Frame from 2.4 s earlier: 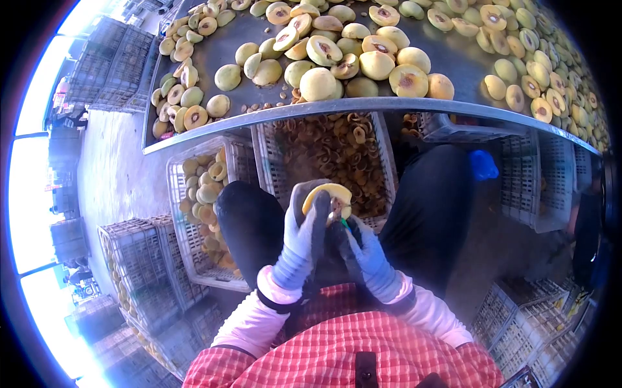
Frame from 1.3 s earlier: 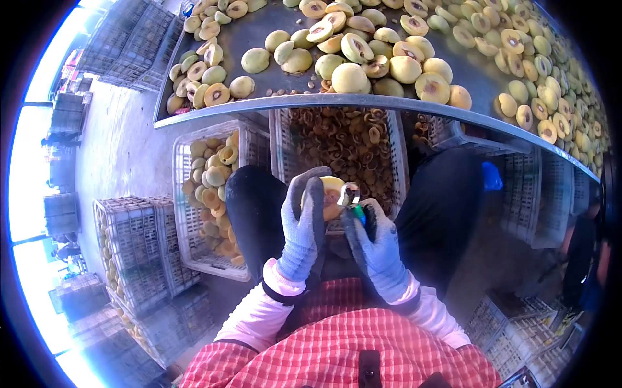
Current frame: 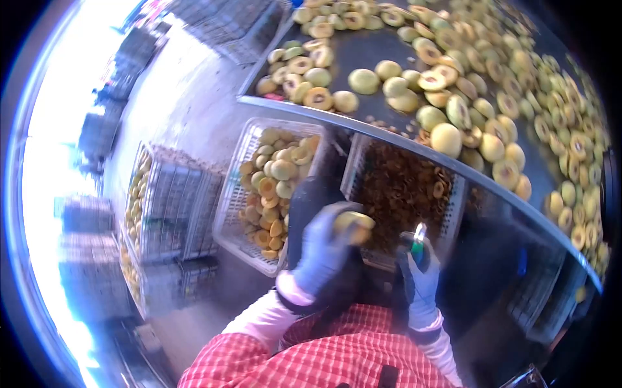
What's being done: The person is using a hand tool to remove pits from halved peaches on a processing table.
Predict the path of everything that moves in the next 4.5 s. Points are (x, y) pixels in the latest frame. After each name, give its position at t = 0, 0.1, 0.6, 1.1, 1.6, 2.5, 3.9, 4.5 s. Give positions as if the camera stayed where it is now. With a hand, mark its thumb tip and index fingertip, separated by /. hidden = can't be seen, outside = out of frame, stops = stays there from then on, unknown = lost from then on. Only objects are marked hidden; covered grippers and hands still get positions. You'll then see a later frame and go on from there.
pitting tool with green and blue handle: (418, 246) (420, 241) (424, 246) (436, 254) (399, 245) (420, 232) (429, 252) (422, 259)
yellow peach half: (354, 227) (397, 240) (391, 247) (276, 215) hidden hidden hidden hidden
large yellow peach half: (446, 140) (446, 140) (446, 140) (446, 140) (446, 140) (448, 133) (416, 232) (419, 237)
left hand: (352, 225)/(349, 209) (397, 245)/(394, 218) (397, 257)/(385, 224) (276, 215)/(269, 198) (397, 196)/(380, 154) (456, 148)/(443, 122) (417, 224)/(419, 214) (426, 235)/(424, 221)
right hand: (405, 254)/(410, 241) (405, 252)/(414, 237) (406, 247)/(411, 237) (421, 252)/(423, 246) (386, 248)/(391, 248) (420, 236)/(413, 234) (426, 258)/(428, 258) (416, 264)/(415, 254)

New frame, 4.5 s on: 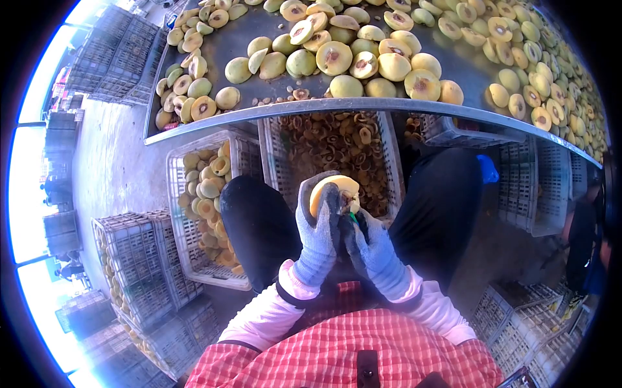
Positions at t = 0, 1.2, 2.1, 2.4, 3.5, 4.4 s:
pitting tool with green and blue handle: (352, 216) (364, 233) (354, 196) (360, 172) (355, 207) (345, 178)
large yellow peach half: (334, 195) (342, 210) hidden hidden hidden hidden
pale yellow peach half: (258, 60) (258, 60) (261, 52) (309, 117) (214, 186) hidden
yellow peach half: (227, 97) (227, 97) (227, 97) (227, 97) (227, 97) (328, 154)
reddish-brown peach pit: (345, 199) (366, 210) hidden hidden hidden hidden
left hand: (335, 190)/(332, 176) (322, 192)/(345, 194) (278, 71)/(270, 47) (307, 117)/(303, 90) (212, 182)/(210, 170) (307, 139)/(324, 130)
right hand: (345, 225)/(343, 214) (373, 218)/(360, 250) (360, 193)/(344, 207) (366, 167)/(342, 185) (364, 200)/(346, 223) (338, 184)/(338, 184)

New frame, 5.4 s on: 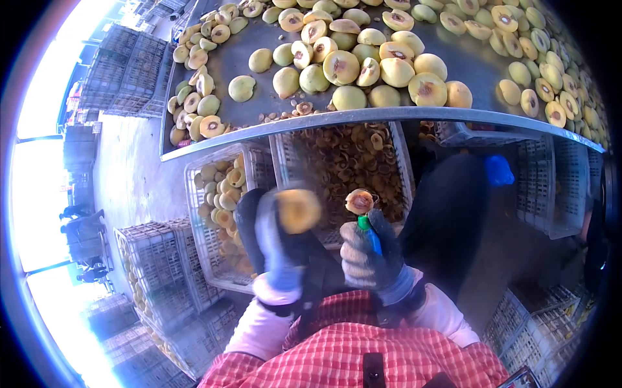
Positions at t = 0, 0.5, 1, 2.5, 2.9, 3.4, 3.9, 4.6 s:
pitting tool with green and blue handle: (364, 223) (340, 215) (346, 193) (356, 221) (358, 238) (327, 227) (361, 188) (361, 207)
yellow-green peach half: hidden hidden hidden (258, 88) (258, 88) (258, 88) (274, 122) (333, 192)
peach half with dark red pit: (341, 67) (341, 67) (365, 95) stops
left hand: (289, 207)/(293, 194) (284, 57)/(267, 37) (357, 60)/(351, 36) (336, 204)/(334, 182) (339, 204)/(345, 192) (242, 157)/(226, 147) (274, 126)/(276, 106) (319, 174)/(329, 164)
right hand: (371, 214)/(365, 247) (348, 208)/(334, 231) (349, 191)/(337, 212) (348, 238)/(345, 229) (370, 223)/(364, 259) (334, 230)/(315, 234) (361, 197)/(347, 204) (344, 221)/(353, 212)

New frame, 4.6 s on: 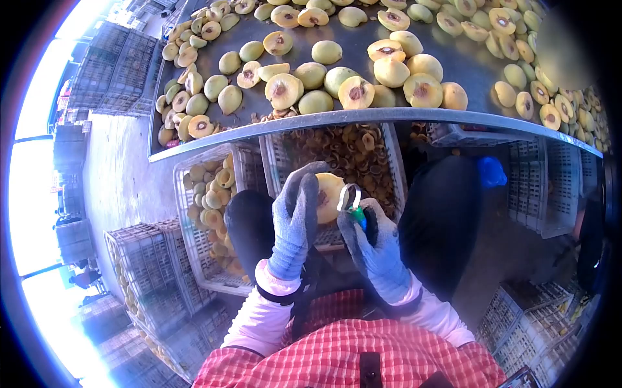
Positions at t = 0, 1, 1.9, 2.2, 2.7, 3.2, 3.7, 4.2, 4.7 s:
pitting tool with green and blue handle: (355, 211) (358, 231) (366, 226) (367, 227) (368, 227) (369, 227) (371, 236) (373, 245) (371, 240)
yellow-green peach half: (327, 197) (338, 212) (350, 212) (354, 209) (353, 212) (356, 212) (359, 227) (366, 216) (360, 221)
left hand: (312, 179)/(322, 167) (328, 208)/(329, 197) (352, 205)/(346, 186) (363, 204)/(358, 188) (365, 208)/(359, 190) (365, 208)/(358, 188) (371, 226)/(366, 192) (377, 224)/(383, 191) (373, 223)/(377, 203)
right hand: (338, 226)/(347, 216) (351, 240)/(357, 230) (360, 236)/(360, 220) (361, 238)/(357, 229) (362, 235)/(347, 243) (364, 241)/(356, 235) (373, 238)/(356, 267) (385, 232)/(362, 259) (374, 243)/(353, 264)

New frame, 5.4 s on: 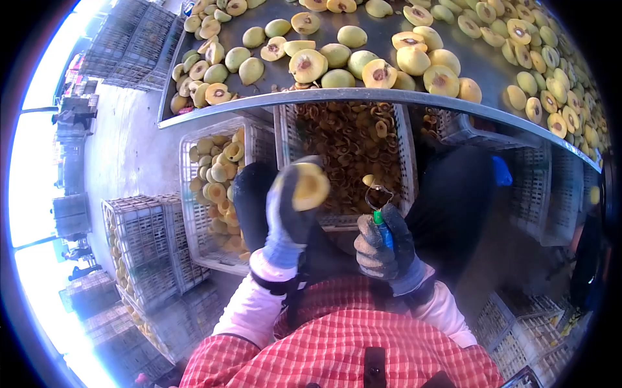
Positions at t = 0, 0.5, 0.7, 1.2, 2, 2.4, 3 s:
pitting tool with green and blue handle: (378, 217) (360, 202) (373, 190) (392, 166) (390, 179) (392, 201) (385, 207)
peach half with reddish pit: (308, 65) (308, 65) (318, 58) (357, 162) (357, 177) (367, 178) (370, 183)
left hand: (295, 175)/(302, 165) (302, 72)/(289, 59) (327, 68)/(315, 47) (369, 155)/(354, 138) (369, 180)/(353, 161) (364, 173)/(365, 161) (371, 176)/(360, 158)
right hand: (389, 206)/(375, 238) (366, 202)/(353, 224) (379, 192)/(363, 209) (376, 177)/(379, 163) (378, 190)/(386, 177) (380, 198)/(387, 194) (376, 212)/(378, 205)

